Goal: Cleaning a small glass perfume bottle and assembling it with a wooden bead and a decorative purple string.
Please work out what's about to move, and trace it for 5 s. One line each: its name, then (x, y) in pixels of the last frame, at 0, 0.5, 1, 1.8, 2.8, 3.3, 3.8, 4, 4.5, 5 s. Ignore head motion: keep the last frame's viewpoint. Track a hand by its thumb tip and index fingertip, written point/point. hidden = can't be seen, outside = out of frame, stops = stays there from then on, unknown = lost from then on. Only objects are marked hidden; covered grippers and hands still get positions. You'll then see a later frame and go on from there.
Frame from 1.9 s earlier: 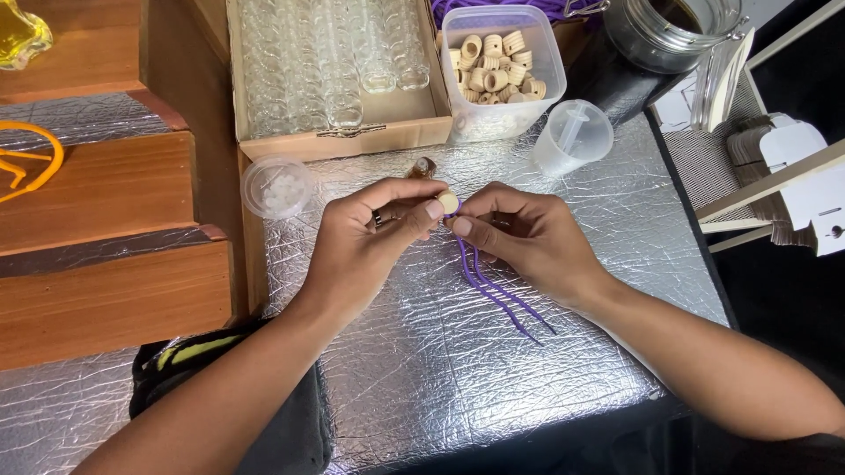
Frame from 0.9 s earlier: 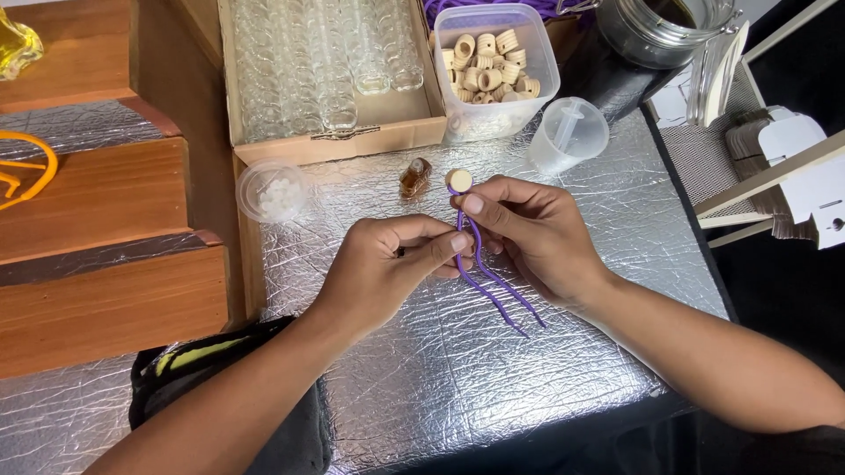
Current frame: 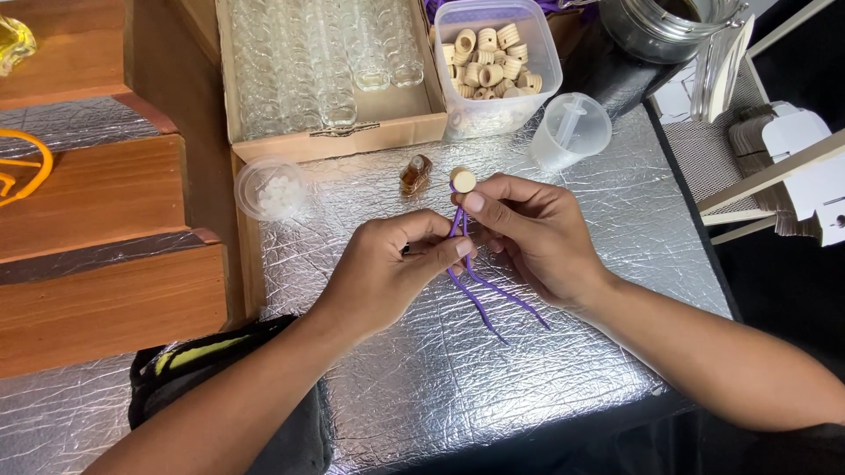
wooden cap with purple string and bead: (462, 185) (449, 191) (464, 184) (445, 189) (464, 181) (468, 169) (499, 141) (464, 180) (429, 190) (468, 190)
left hand: (461, 248)/(467, 250) (460, 235)/(467, 241) (461, 240)/(472, 248) (460, 236)/(469, 245) (464, 243)/(474, 247) (473, 263)/(476, 272) (434, 221)/(431, 250) (434, 213)/(436, 199) (432, 211)/(435, 191) (391, 187)/(410, 177)
right hand: (467, 202)/(456, 210) (454, 215)/(442, 219) (458, 204)/(448, 206) (459, 203)/(447, 212) (465, 203)/(454, 204) (463, 189)/(455, 194) (494, 167)/(488, 179) (459, 207)/(459, 211) (466, 207)/(460, 184) (463, 210)/(462, 170)

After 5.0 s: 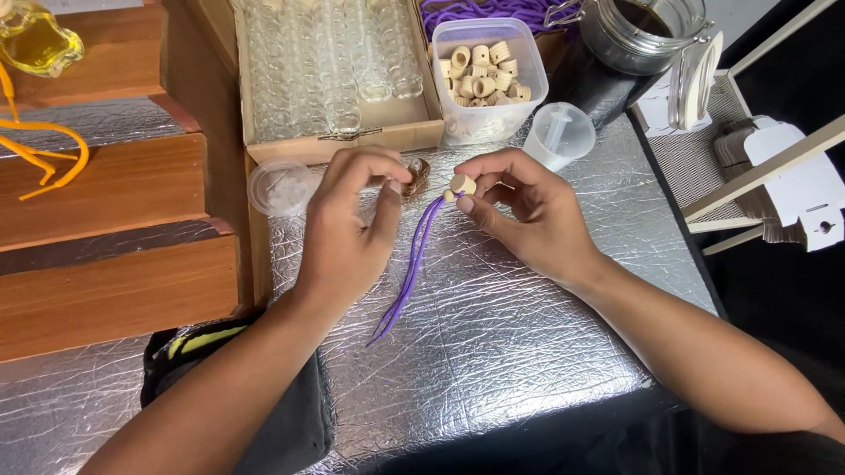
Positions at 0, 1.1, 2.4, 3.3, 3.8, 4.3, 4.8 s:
small amber glass perfume bottle: (416, 177) (436, 215) (452, 216) stops
left hand: (391, 183)/(408, 173) (441, 235)/(442, 228) (443, 218)/(451, 200) (438, 216)/(463, 207) (441, 223)/(459, 202) (439, 221)/(456, 209) (437, 221)/(465, 219)
right hand: (457, 204)/(456, 168) (474, 177)/(464, 157) (465, 187)/(457, 164) (463, 197)/(456, 171) (467, 194)/(460, 169) (478, 195)/(463, 169) (474, 198)/(461, 164)

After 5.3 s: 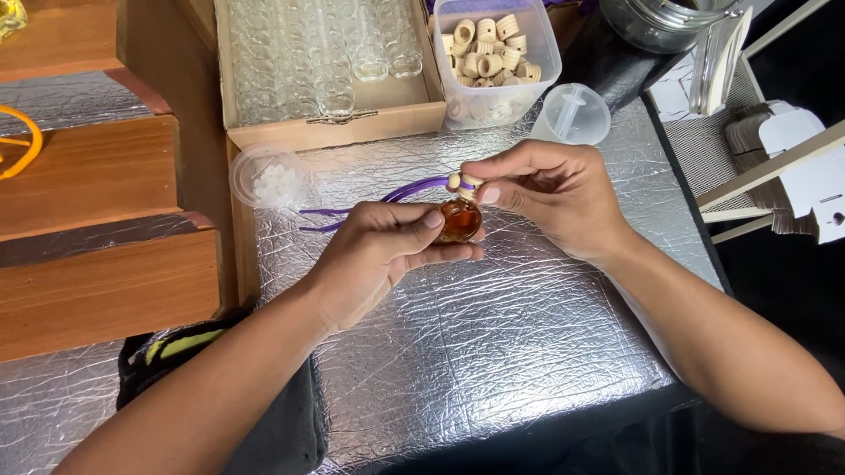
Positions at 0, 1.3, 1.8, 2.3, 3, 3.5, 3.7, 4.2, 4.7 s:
left hand: (443, 219)/(471, 215) (447, 218)/(464, 196) (455, 227)/(465, 210) (445, 226)/(475, 194) (443, 213)/(453, 204) (446, 237)/(444, 204) (454, 242)/(450, 204) (435, 210)/(470, 209) (454, 239)/(463, 209)

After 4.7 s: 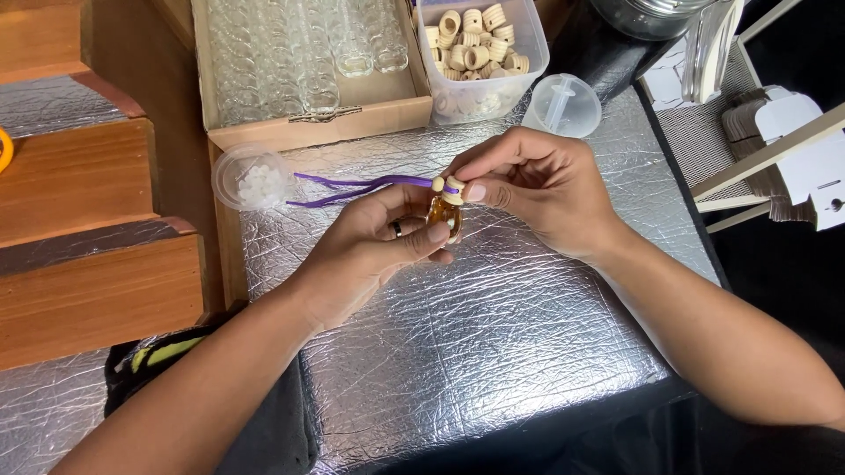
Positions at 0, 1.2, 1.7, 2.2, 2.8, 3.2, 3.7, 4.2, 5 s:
left hand: (443, 237)/(453, 206) (440, 242)/(442, 214) (436, 230)/(460, 218) (445, 243)/(442, 198) (441, 239)/(459, 211) (446, 246)/(454, 213) (452, 242)/(453, 210) (437, 234)/(470, 213) (454, 246)/(434, 214)
right hand: (465, 197)/(463, 176) (466, 205)/(453, 183) (470, 200)/(453, 178) (468, 193)/(446, 175) (467, 199)/(448, 184) (462, 206)/(444, 191) (458, 202)/(443, 192) (473, 199)/(452, 187) (455, 200)/(445, 184)

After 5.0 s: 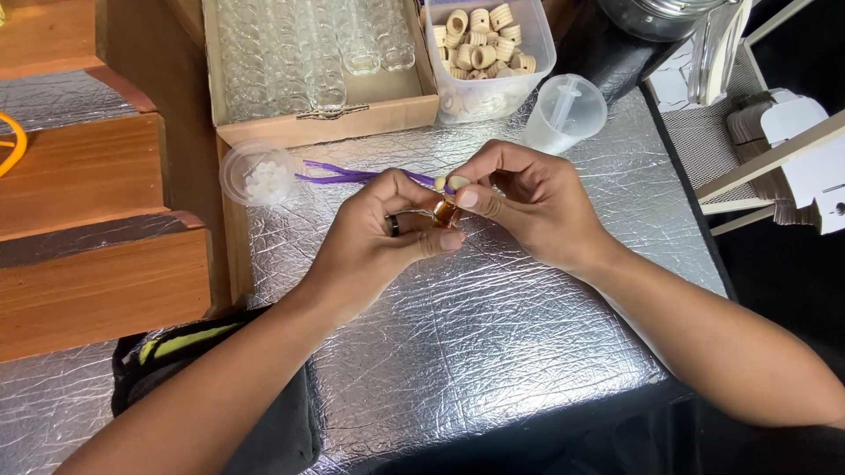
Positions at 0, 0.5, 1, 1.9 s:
right hand: (462, 198)/(451, 182) (458, 204)/(448, 193) (458, 203)/(445, 186) (453, 220)/(460, 218)

